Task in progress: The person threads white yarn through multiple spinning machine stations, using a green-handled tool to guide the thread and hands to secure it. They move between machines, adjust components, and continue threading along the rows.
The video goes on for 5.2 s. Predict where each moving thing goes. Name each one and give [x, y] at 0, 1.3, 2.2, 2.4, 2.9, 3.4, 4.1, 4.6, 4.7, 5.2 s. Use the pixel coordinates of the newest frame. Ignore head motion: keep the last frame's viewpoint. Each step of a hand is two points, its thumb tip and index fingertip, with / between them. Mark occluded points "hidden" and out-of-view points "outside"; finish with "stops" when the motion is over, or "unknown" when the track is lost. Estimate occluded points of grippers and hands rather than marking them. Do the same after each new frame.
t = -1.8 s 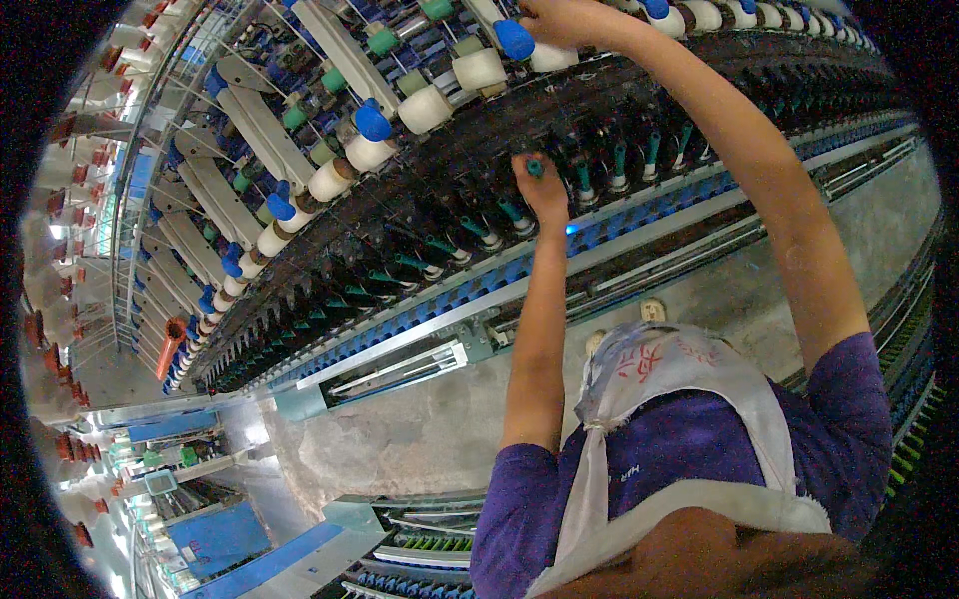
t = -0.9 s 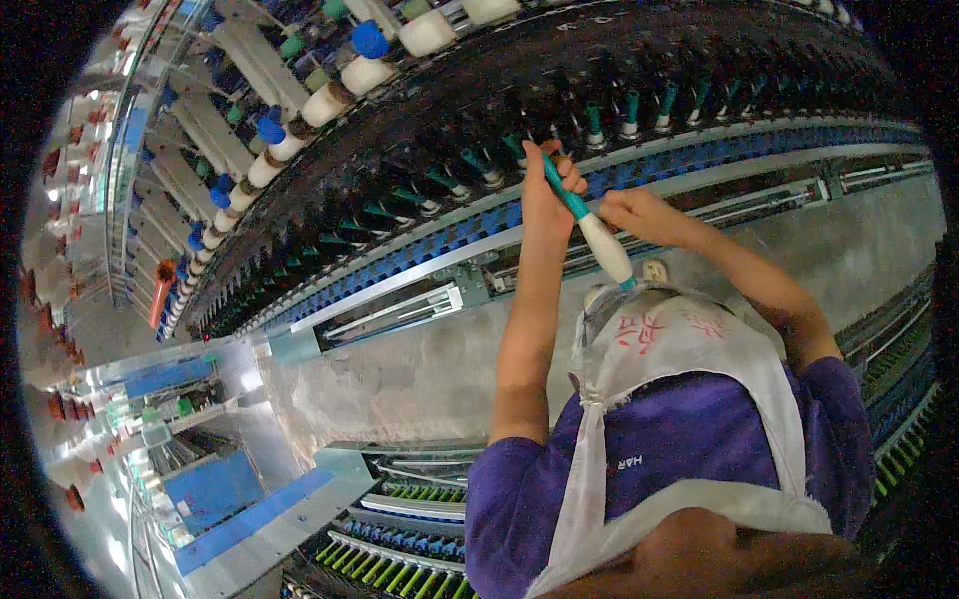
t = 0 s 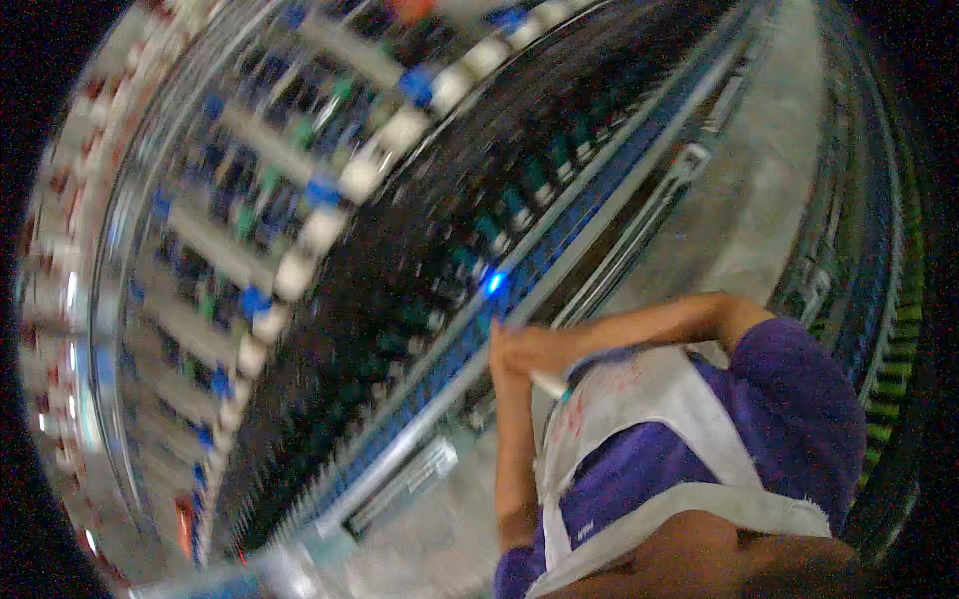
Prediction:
green bobbin with white yarn: [539, 377] [399, 485] [400, 454] [395, 446] [399, 462] [407, 451] [393, 469] [396, 468] [398, 470] [403, 460]
left hand: [496, 334]/[506, 321] [381, 471]/[382, 473] [390, 447]/[369, 453] [386, 439]/[366, 443] [388, 456]/[373, 461] [394, 444]/[377, 449] [389, 459]/[377, 459] [384, 465]/[370, 466] [388, 467]/[374, 467] [391, 459]/[379, 458]
right hand: [505, 369]/[501, 367] [471, 335]/[456, 312] [469, 301]/[462, 291] [463, 294]/[457, 283] [470, 296]/[454, 270] [475, 312]/[466, 296] [469, 324]/[452, 316] [466, 331]/[450, 294] [465, 334]/[449, 294] [469, 324]/[443, 292]

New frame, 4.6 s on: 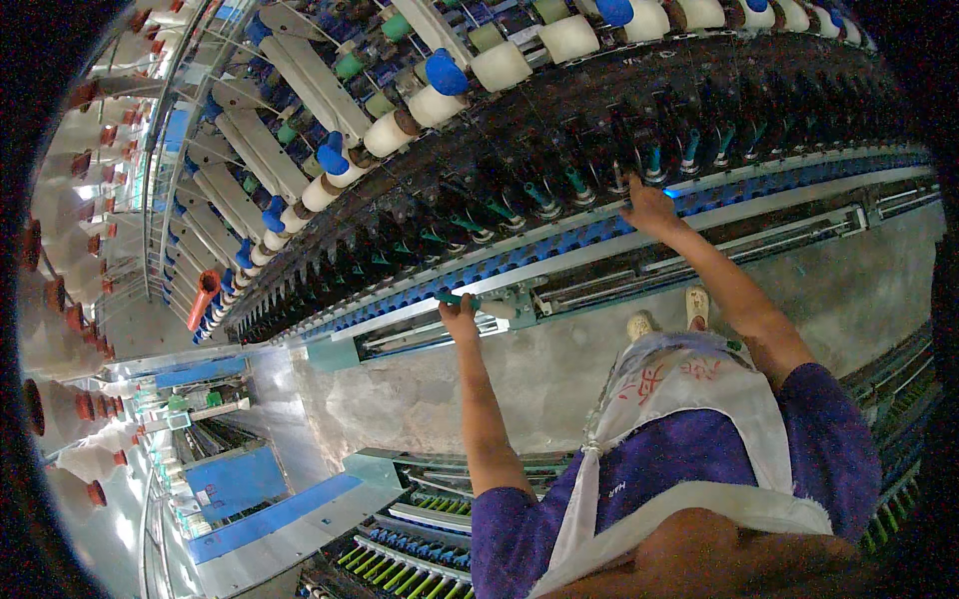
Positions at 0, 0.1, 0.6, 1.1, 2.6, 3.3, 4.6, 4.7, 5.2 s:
green bobbin with white yarn: [475, 304] [476, 307] [488, 300] [481, 304] [614, 164] [617, 169] stops
green bobbin with white yarn: [653, 162] [653, 162] [653, 162] [653, 162] [653, 162] [653, 162] [669, 123] [645, 189] [620, 289]
left hand: [466, 295]/[449, 290] [469, 299]/[452, 293] [477, 292]/[463, 286] [472, 296]/[457, 289] [618, 157]/[600, 151] [622, 188]/[605, 170] [685, 117]/[658, 94] [654, 147]/[634, 131] [555, 214]/[589, 215]
right hand: [626, 210]/[629, 167] [624, 212]/[628, 167] [633, 206]/[625, 161] [647, 235]/[646, 231] [643, 82]/[624, 94] [604, 72]/[611, 74] [545, 20]/[551, 5] [543, 26]/[549, 10] [637, 268]/[647, 280]

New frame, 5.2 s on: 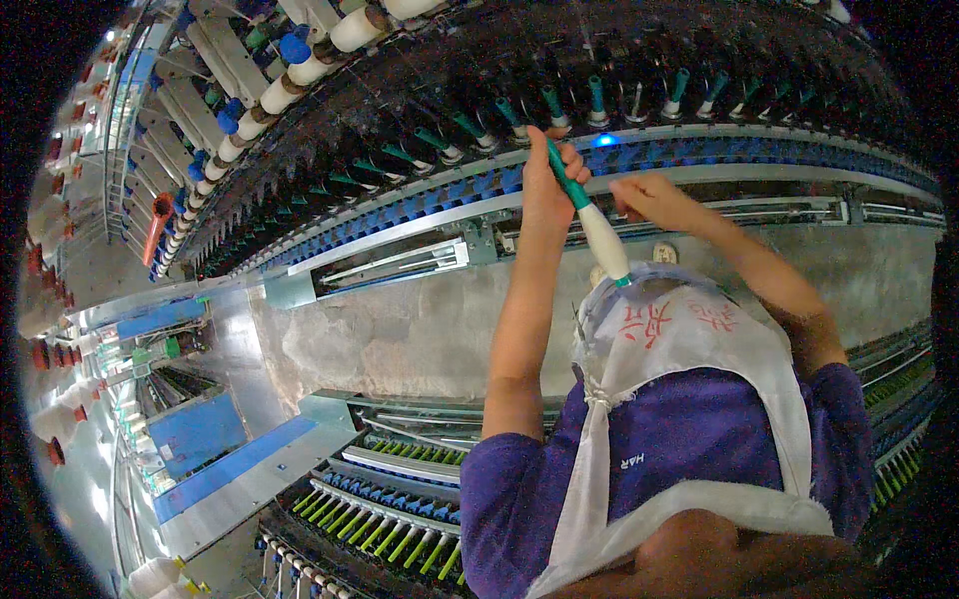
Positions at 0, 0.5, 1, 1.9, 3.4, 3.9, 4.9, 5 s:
green bobbin with white yarn: [587, 214] [619, 250] [595, 216] [484, 236] [588, 215] [453, 253] [430, 233] [435, 232]
left hand: [524, 129]/[560, 135] [592, 174]/[605, 178] [599, 227]/[595, 201] [494, 216]/[477, 218] [609, 219]/[589, 196] [456, 231]/[444, 228] [415, 221]/[402, 216] [418, 221]/[405, 216]
right hand: [608, 196]/[618, 211] [620, 223]/[626, 218] [748, 121]/[742, 124] [637, 184]/[643, 183] [700, 142]/[692, 154] [685, 170]/[685, 166] [634, 151]/[635, 106] [640, 156]/[636, 118]

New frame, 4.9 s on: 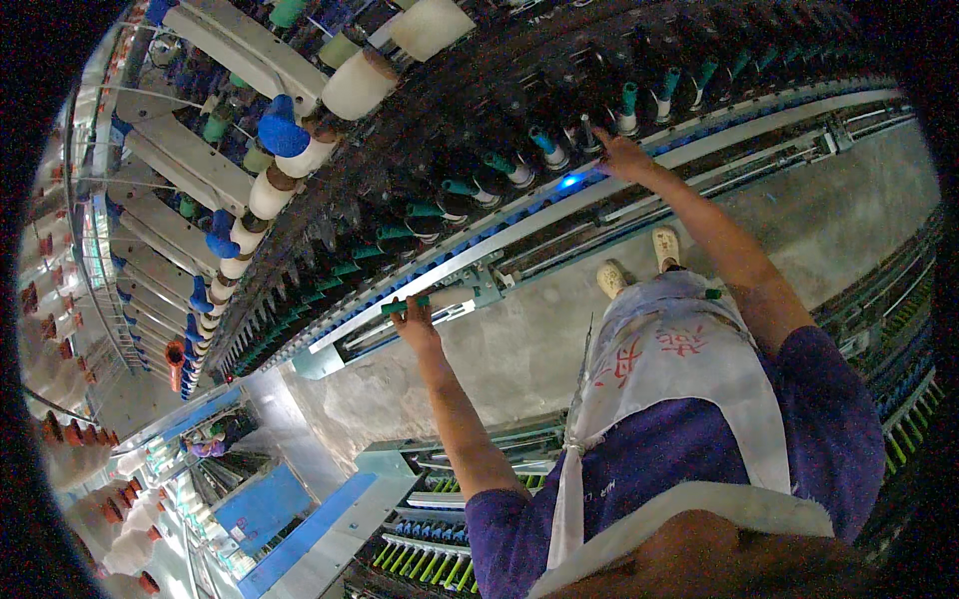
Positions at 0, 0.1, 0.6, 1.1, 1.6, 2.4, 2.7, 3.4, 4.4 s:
green bobbin with white yarn: [427, 304] [431, 301] [433, 292] [535, 209] [575, 113] [583, 131] [583, 131] [583, 131] hidden
left hand: [410, 298]/[397, 295] [412, 298]/[399, 294] [424, 287]/[408, 282] [528, 216]/[504, 189] [582, 108]/[560, 101] [620, 218]/[607, 202] [610, 235]/[607, 230] [584, 285]/[582, 276] [567, 355]/[561, 352]
right hand: [599, 172]/[588, 122] [607, 174]/[592, 133] [608, 158]/[603, 146] [595, 129]/[586, 123] [619, 21]/[597, 39] [605, 121]/[609, 120] [605, 69]/[615, 65] outside [683, 296]/[678, 290]

